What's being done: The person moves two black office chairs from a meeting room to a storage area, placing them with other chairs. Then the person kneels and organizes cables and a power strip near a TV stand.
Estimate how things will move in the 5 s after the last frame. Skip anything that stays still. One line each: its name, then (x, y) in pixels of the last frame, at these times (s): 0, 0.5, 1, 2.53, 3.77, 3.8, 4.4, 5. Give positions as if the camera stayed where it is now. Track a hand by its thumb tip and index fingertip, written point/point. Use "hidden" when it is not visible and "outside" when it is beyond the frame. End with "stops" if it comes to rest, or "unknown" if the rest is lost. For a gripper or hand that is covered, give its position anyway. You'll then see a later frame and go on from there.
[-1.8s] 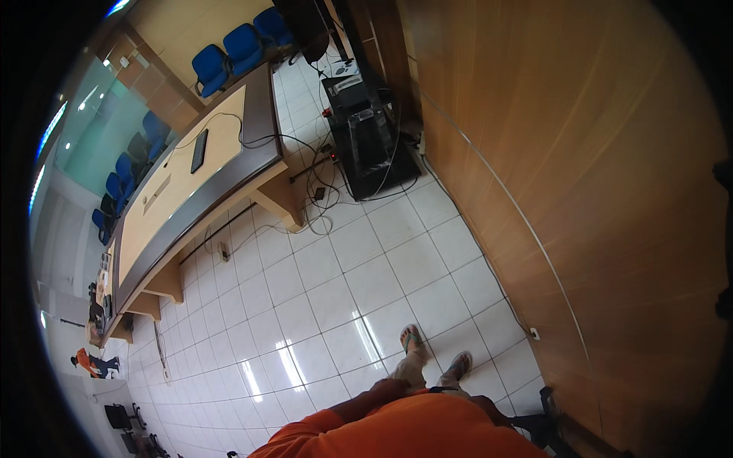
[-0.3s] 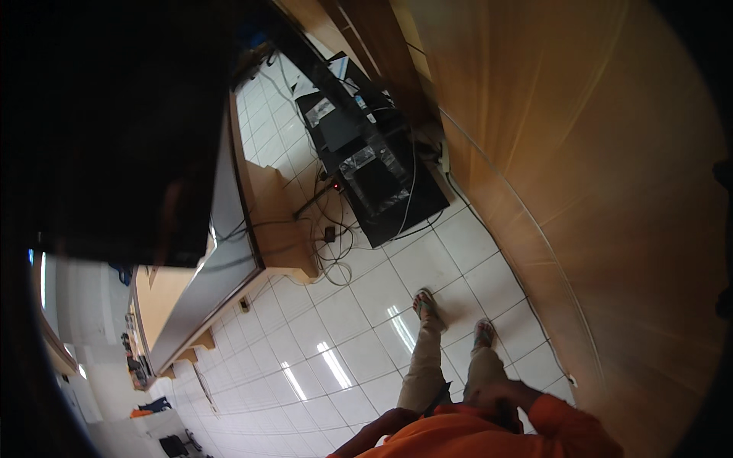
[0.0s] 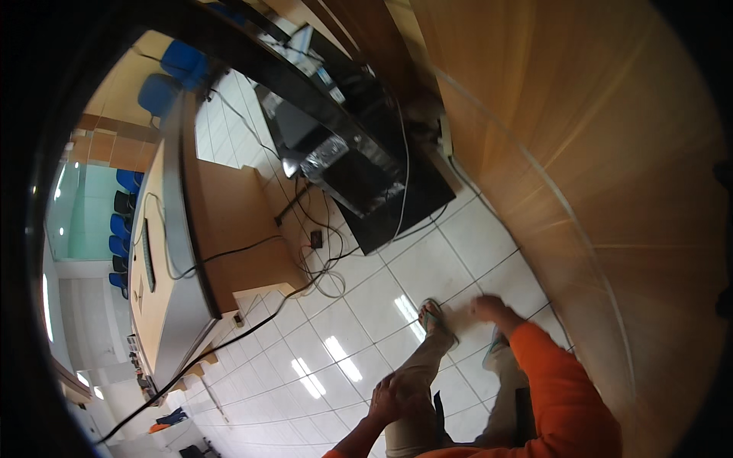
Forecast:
thick black cable with white plug: (421, 228) (421, 228) (421, 228) (424, 248) (431, 264) (431, 263) (433, 254) (430, 255)
left hand: (418, 398)/(403, 377) (416, 362)/(400, 352) (413, 360)/(394, 355) (431, 315)/(410, 294) (458, 231)/(460, 236) (456, 228)/(460, 236) (451, 255)/(447, 238) (458, 258)/(444, 240)
right hand: (470, 314)/(477, 311) (444, 243)/(446, 230) (453, 241)/(456, 237) (433, 257)/(439, 249) (447, 160)/(443, 171) (447, 157)/(444, 168) (442, 127)/(442, 131) (437, 115)/(433, 111)

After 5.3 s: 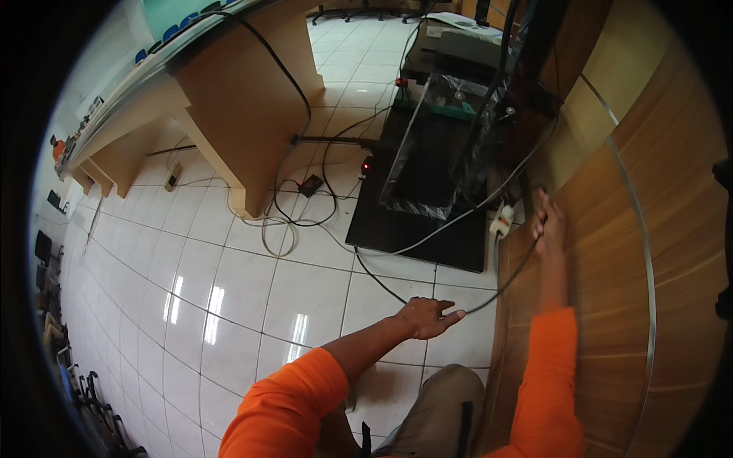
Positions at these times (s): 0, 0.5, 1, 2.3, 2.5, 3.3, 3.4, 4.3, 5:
cream power strip with red switch: (502, 220) (470, 295) (460, 328) (483, 370) (462, 373) (459, 365) (452, 367) (473, 380) (455, 385)
thick black cable with white plug: (470, 311) (402, 320) (405, 334) (468, 420) (462, 434) (418, 359) stops
black power adapter with bundled cord: hidden hidden (492, 294) (492, 294) (492, 294) (492, 294) (492, 294) (492, 294) (456, 342)
left hand: (463, 315)/(448, 305) (453, 310)/(441, 323) (437, 322)/(433, 329) (441, 313)/(426, 334) (448, 339)/(450, 367) (432, 331)/(443, 348) (427, 338)/(437, 356) (462, 355)/(467, 363) (455, 370)/(455, 367)
right hand: (547, 195)/(540, 191) (470, 309)/(463, 302) (412, 364)/(409, 353) (465, 375)/(455, 366) (450, 396)/(438, 384) (496, 365)/(479, 368) (487, 364)/(470, 367) (489, 377)/(476, 379) (460, 383)/(468, 392)

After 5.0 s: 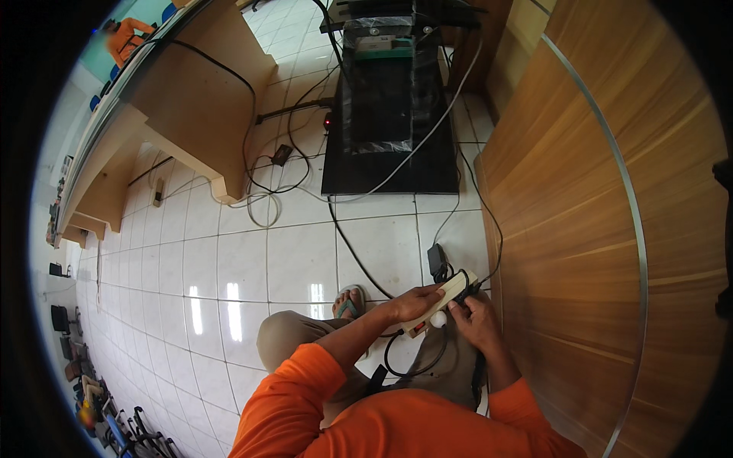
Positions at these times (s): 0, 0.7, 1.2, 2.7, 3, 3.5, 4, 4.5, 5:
cream power strip with red switch: (439, 302) (424, 312) (426, 317) (439, 295) (414, 265) (406, 243) (424, 217) (448, 204) (384, 191)
thick black cable with white plug: (364, 273) (364, 273) (364, 273) (364, 273) (364, 273) (364, 273) (390, 303) stops
thin black cord with plug: (474, 287) (465, 282) (458, 278) (467, 279) (504, 274) (481, 241) (468, 240) (455, 238) (442, 237)
left hand: (443, 291)/(447, 290) (440, 284)/(433, 304) (445, 290)/(437, 306) (451, 269)/(443, 287) (417, 234)/(416, 251) (405, 211)/(406, 236) (439, 188)/(435, 194) (458, 189)/(451, 173) (405, 169)/(393, 171)
right hand: (452, 304)/(463, 313) (452, 316)/(460, 324) (454, 276)/(461, 277) (469, 274)/(479, 285) (508, 268)/(515, 279) (477, 237)/(483, 245) (433, 248)/(437, 248) (437, 248)/(454, 240) (437, 296)/(448, 291)

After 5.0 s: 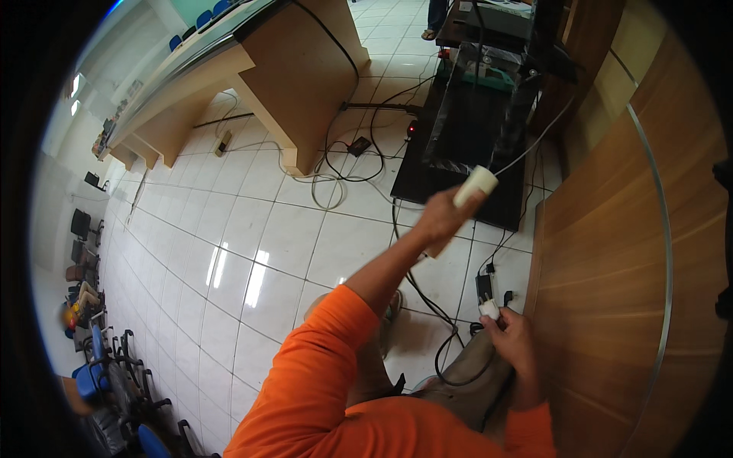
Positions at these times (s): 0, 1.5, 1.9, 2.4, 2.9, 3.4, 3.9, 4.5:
cream power strip with red switch: (462, 208) (522, 254) (637, 288) (691, 338) (663, 378) (527, 408) (469, 442) (477, 416)
thick black cable with white plug: (435, 311) (421, 298) stops
left hand: (488, 194)/(472, 193) (533, 252)/(527, 246) (516, 381)/(546, 328) (527, 367)/(515, 345) (493, 429)/(508, 419) outside (462, 347)/(472, 338) (435, 338)/(438, 329)
right hand: (479, 320)/(488, 318) (513, 301)/(538, 273) (603, 343)/(624, 317) (646, 398)/(654, 355) (593, 414)/(602, 390) (518, 436)/(525, 426) (453, 455)/(472, 456) (457, 417)/(475, 416)

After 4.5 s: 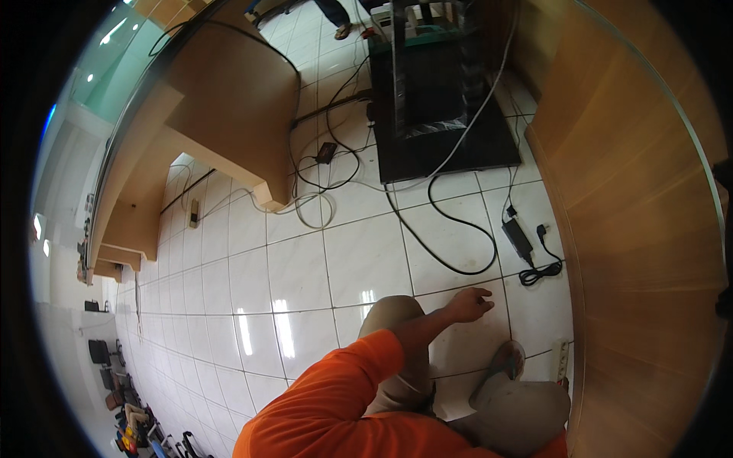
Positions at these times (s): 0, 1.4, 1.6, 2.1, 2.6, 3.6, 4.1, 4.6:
black power adapter with bundled cord: (518, 238) (518, 238) (518, 238) (518, 238) (522, 241) (532, 247) (527, 176) (463, 136)
thin black cord with plug: (511, 212) (511, 212) (511, 212) (511, 212) (511, 212) (519, 208) (459, 181) (427, 134)
left hand: (492, 305)/(489, 295) (457, 298)/(453, 277) (461, 295)/(455, 268) (435, 284)/(422, 270) (470, 250)/(454, 240) (521, 185)/(522, 190) (459, 148)/(439, 144) (435, 132)/(399, 132)
right hand: (542, 372)/(558, 362) (530, 331)/(541, 318) (536, 297)/(548, 290) (520, 264)/(549, 241) (520, 270)/(535, 256) (524, 288)/(531, 272) (532, 211)/(540, 192) (480, 156)/(475, 136)

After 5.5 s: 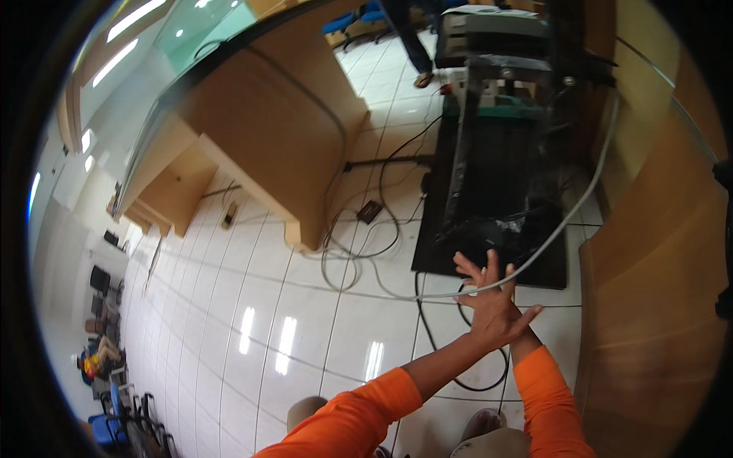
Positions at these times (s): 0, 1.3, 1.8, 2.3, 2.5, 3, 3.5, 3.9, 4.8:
long gray cable: (504, 281) (443, 336) (464, 346) (473, 365) (486, 369) (517, 348) (610, 258) (619, 224) (613, 238)
left hand: (536, 308)/(508, 261) (388, 334)/(382, 326) (400, 364)/(385, 365) (407, 372)/(397, 363) (399, 369)/(386, 361) (389, 346)/(378, 334) (461, 230)/(448, 218) (459, 173)/(449, 169) (487, 45)/(492, 30)
right hand: (467, 289)/(471, 253) (536, 289)/(525, 282) (560, 280)/(554, 271) (550, 298)/(550, 297) (571, 299)/(561, 296) (646, 260)/(633, 244) (656, 145)/(640, 135) (627, 58)/(613, 59) (625, 66)/(616, 70)

